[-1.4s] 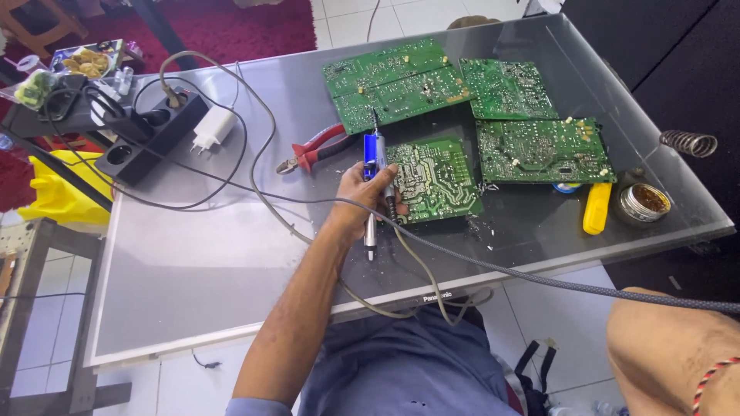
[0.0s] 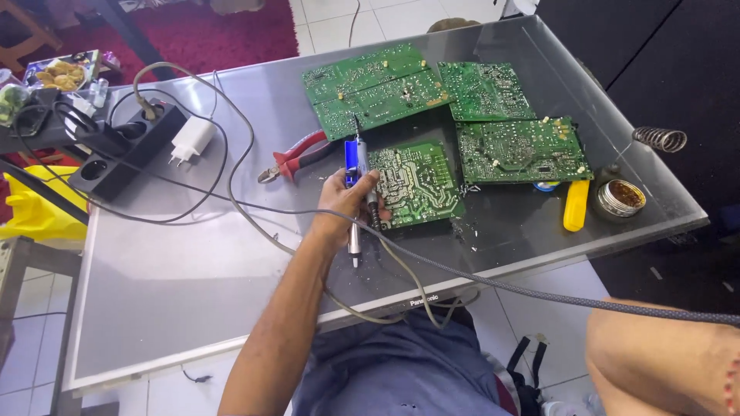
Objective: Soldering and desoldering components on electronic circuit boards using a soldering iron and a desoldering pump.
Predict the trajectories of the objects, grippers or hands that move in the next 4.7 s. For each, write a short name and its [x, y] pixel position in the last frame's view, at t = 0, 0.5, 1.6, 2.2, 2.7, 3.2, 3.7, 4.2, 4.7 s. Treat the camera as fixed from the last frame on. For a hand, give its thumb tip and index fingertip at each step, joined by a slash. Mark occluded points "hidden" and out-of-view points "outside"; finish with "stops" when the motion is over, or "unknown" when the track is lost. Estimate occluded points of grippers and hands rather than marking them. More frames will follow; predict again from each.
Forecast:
grey corded soldering iron: [363, 163] [363, 157] [413, 151] [482, 168] [464, 174] [490, 185] [482, 157] [475, 166] [471, 169]
blue and silver desoldering pump: [353, 194] [351, 189] [359, 188] [323, 176] [331, 193] [299, 170] [309, 155] [323, 154] [322, 155]
left hand: [380, 168]/[371, 177] [376, 165]/[370, 175] [389, 168]/[393, 170] [347, 160]/[339, 165] [360, 188]/[339, 184] [311, 141]/[316, 152] [310, 129]/[309, 138] [324, 135]/[323, 135] [328, 138]/[325, 135]

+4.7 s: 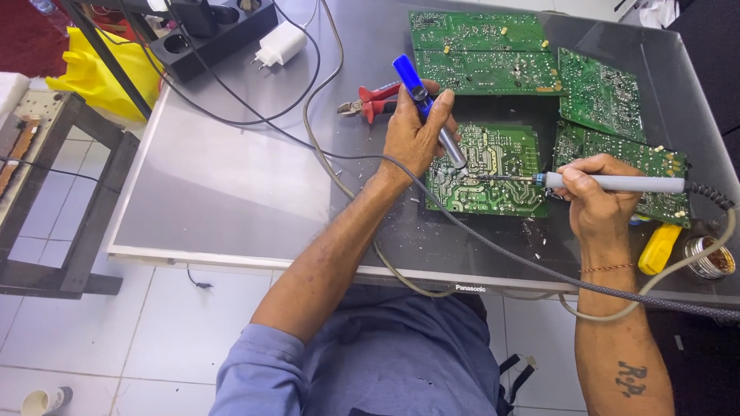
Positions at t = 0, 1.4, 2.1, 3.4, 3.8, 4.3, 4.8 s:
left hand: [448, 95]/[439, 92] [453, 99]/[444, 95] [453, 99]/[444, 94] [450, 99]/[441, 95] [451, 100]/[442, 94] [441, 93]/[436, 92] [425, 80]/[421, 83]

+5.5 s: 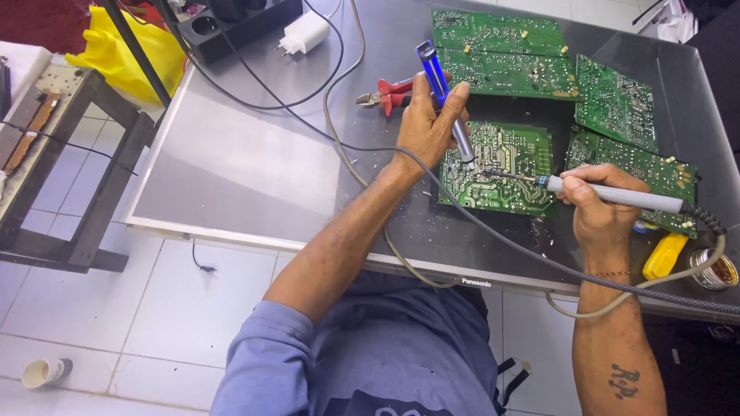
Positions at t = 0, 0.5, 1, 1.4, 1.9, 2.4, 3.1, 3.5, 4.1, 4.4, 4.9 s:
grey corded soldering iron: [576, 188] [576, 190] [575, 190] [578, 190] [575, 189] [576, 188] [575, 189] [571, 194] [560, 207] [564, 205] [566, 205]
right hand: [568, 179]/[568, 178] [569, 181]/[569, 181] [569, 182]/[567, 182] [571, 181]/[570, 181] [568, 181]/[568, 180] [568, 178]/[567, 177] [570, 180]/[569, 181] [565, 185]/[564, 184] [552, 195]/[551, 195] [557, 194]/[557, 196] [560, 194]/[561, 196]

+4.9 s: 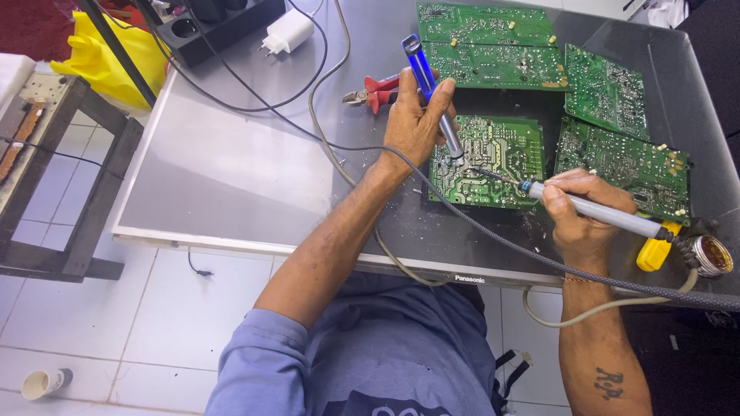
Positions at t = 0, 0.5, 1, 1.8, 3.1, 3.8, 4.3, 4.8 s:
blue and silver desoldering pump: [434, 99] [433, 99] [434, 99] [415, 147] stops
left hand: [448, 85]/[438, 79] [448, 84]/[438, 79] [448, 85]/[438, 82] [451, 135]/[424, 138] [450, 153]/[434, 140] [447, 151]/[429, 136] stops

